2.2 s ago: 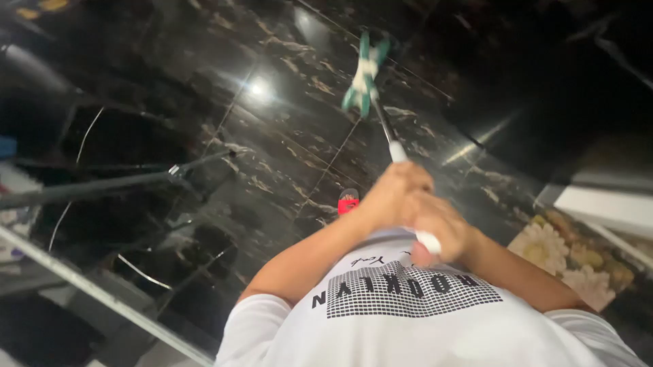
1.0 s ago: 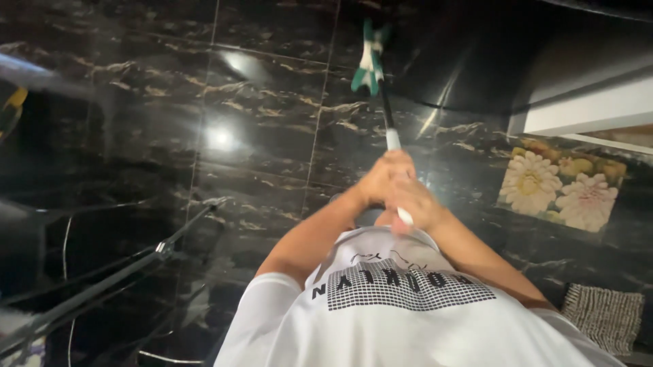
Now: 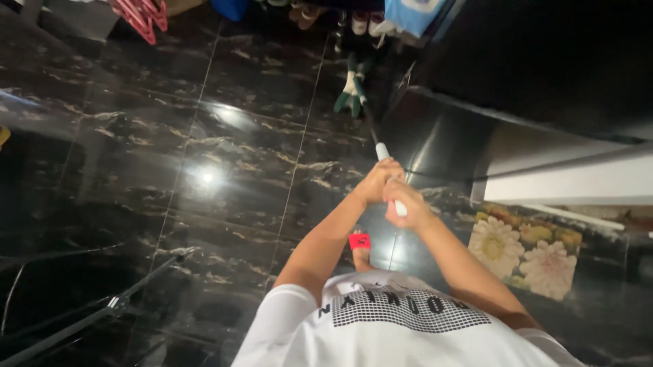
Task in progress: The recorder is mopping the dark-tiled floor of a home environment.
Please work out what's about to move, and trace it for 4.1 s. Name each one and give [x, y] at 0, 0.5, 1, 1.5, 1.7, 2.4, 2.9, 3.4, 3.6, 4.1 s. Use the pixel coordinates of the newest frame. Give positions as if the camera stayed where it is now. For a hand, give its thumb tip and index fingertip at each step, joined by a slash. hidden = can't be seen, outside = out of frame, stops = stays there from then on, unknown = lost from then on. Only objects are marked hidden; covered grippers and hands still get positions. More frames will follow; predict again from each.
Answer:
mop with green X-shaped head and white grip: [374, 135] [351, 172] [278, 107] [215, 149] [196, 141] [239, 296] [233, 335] outside outside outside
left hand: [403, 190]/[398, 181] [405, 225]/[399, 216] [335, 152]/[329, 144] [294, 157]/[280, 147] [269, 144]/[262, 139] [279, 239]/[274, 243] [264, 254]/[253, 265] [200, 296]/[198, 305] [163, 333]/[164, 342] [149, 319]/[151, 330]
right hand: [390, 200]/[389, 199] [403, 235]/[403, 239] [327, 165]/[323, 163] [275, 167]/[268, 170] [263, 161]/[253, 163] [304, 243]/[301, 251] [279, 263]/[275, 272] [209, 318]/[205, 324] [175, 346]/[171, 347] [148, 333]/[141, 335]

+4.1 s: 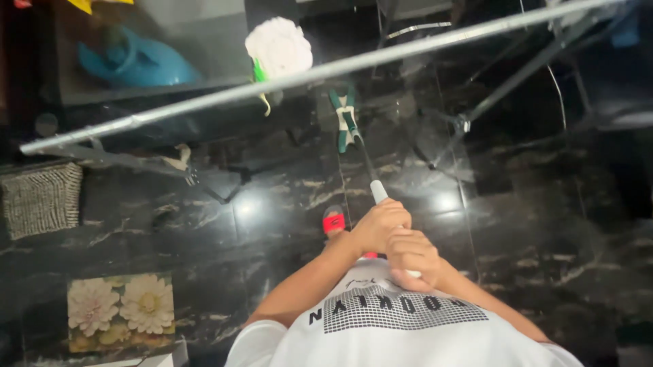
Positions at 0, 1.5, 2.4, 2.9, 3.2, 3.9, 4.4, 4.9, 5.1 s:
mop with green X-shaped head and white grip: [372, 173] [400, 193] [427, 290] [405, 238] [375, 278] [385, 294] [431, 321] [546, 273] [581, 287]
left hand: [409, 239]/[403, 230] [453, 261]/[446, 250] [445, 361]/[446, 345] [399, 302]/[400, 292] [379, 347]/[383, 333] [369, 342]/[365, 332] outside [516, 323]/[517, 314] [550, 354]/[552, 348]
right hand: [396, 269]/[401, 266] [440, 274]/[440, 275] outside [381, 309]/[382, 312] [354, 365]/outside [321, 351]/[323, 353] outside [508, 330]/[511, 331] outside

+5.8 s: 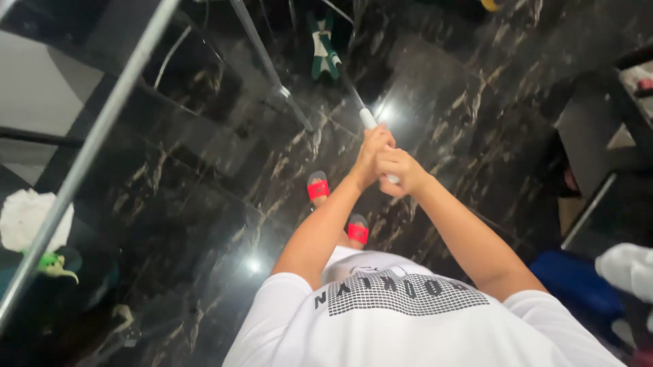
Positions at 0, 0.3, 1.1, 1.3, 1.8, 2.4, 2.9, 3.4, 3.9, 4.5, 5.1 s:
mop with green X-shaped head and white grip: [360, 102] [338, 60] outside [377, 9] outside outside [407, 16] outside outside outside [507, 51]
left hand: [396, 151]/[390, 148] [372, 125]/[366, 119] [390, 47]/[383, 48] [438, 71]/[434, 51] [403, 29]/[395, 27] [496, 41]/[490, 30] [479, 44]/[464, 43] [380, 21]/[371, 16] outside outside [560, 11]/[543, 18]
right hand: [383, 178]/[384, 175] [356, 139]/[359, 138] [378, 65]/[375, 62] [444, 78]/[440, 72] [401, 44]/[401, 37] [522, 12]/[521, 13] [510, 40]/[507, 37] [373, 28]/[373, 23] [334, 2]/outside outside [633, 17]/[626, 5]

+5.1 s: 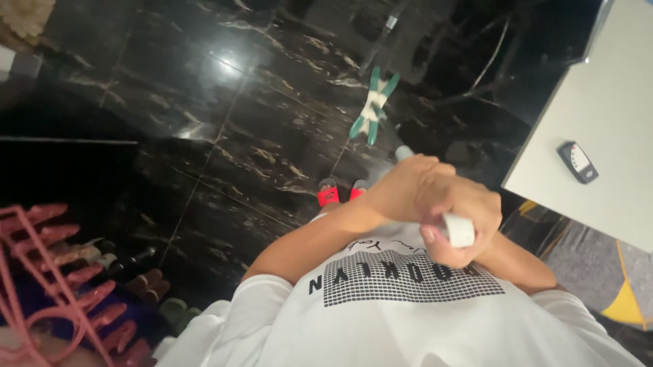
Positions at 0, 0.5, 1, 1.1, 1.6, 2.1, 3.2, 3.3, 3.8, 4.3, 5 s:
mop with green X-shaped head and white grip: [398, 146] [333, 175] [331, 215] [330, 230] [303, 199] [243, 195] [104, 126] [103, 123] [28, 111] outside outside
left hand: [447, 209]/[439, 194] [413, 223]/[407, 210] [429, 242]/[421, 219] [429, 248]/[419, 227] [375, 190]/[367, 191] [323, 190]/[313, 190] [198, 114]/[189, 117] [193, 113]/[184, 118] [113, 105]/[102, 110] [62, 83]/[59, 93] [31, 47]/[30, 56]
right hand: [421, 227]/[432, 219] [384, 258]/[386, 255] [420, 300]/[419, 295] [431, 309]/[426, 306] [382, 244]/[381, 249] [312, 234]/[312, 233] [159, 148]/[157, 138] [159, 143]/[156, 134] [101, 130]/[96, 126] [30, 113]/[21, 110] outside

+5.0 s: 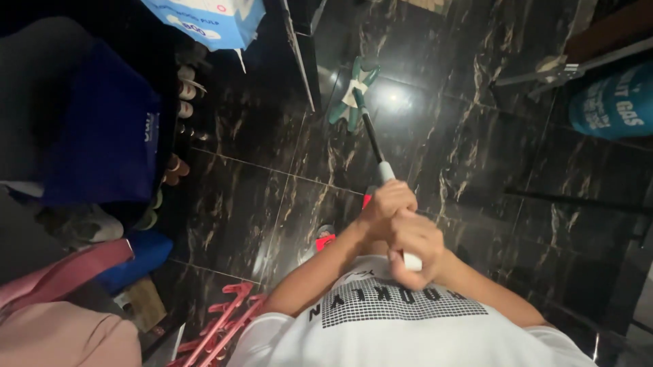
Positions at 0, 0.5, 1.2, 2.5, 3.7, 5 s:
mop with green X-shaped head and white grip: [380, 156] [391, 107] [361, 188] [357, 217] [420, 215] [449, 154]
left hand: [414, 216]/[404, 212] [410, 152]/[404, 149] [397, 236]/[389, 230] [411, 211]/[398, 192] [436, 264]/[434, 257] [459, 235]/[463, 219]
right hand: [395, 251]/[399, 250] [392, 182]/[397, 177] [379, 268]/[382, 268] [416, 280]/[418, 274] [425, 292]/[427, 288] [451, 230]/[458, 243]

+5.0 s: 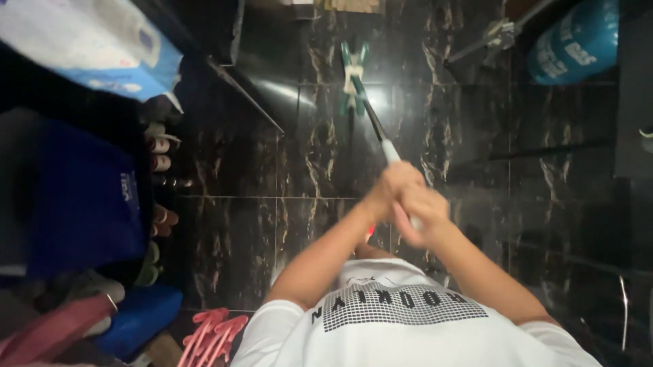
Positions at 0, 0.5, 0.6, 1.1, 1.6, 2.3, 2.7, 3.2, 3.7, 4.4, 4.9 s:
mop with green X-shaped head and white grip: [382, 135] [405, 137] [405, 121] [388, 181] [380, 109] [419, 179] [412, 155] [429, 192] [482, 115] [499, 55] [501, 13]
left hand: [419, 209]/[418, 193] [424, 204]/[424, 201] [420, 183]/[421, 178] [424, 263]/[427, 252] [404, 160]/[398, 152] [443, 245]/[431, 241] [412, 213]/[408, 202] [412, 249]/[407, 242] [438, 172]/[443, 165] [445, 110]/[453, 97] [427, 79]/[439, 73]
right hand: [397, 205]/[407, 215] [407, 222]/[413, 227] [402, 196]/[409, 199] [417, 275]/[425, 285] [386, 180]/[391, 182] [422, 275]/[427, 286] [380, 232]/[387, 234] [380, 266]/[389, 271] [425, 165]/[431, 170] [428, 95]/[430, 95] [432, 31]/[436, 29]

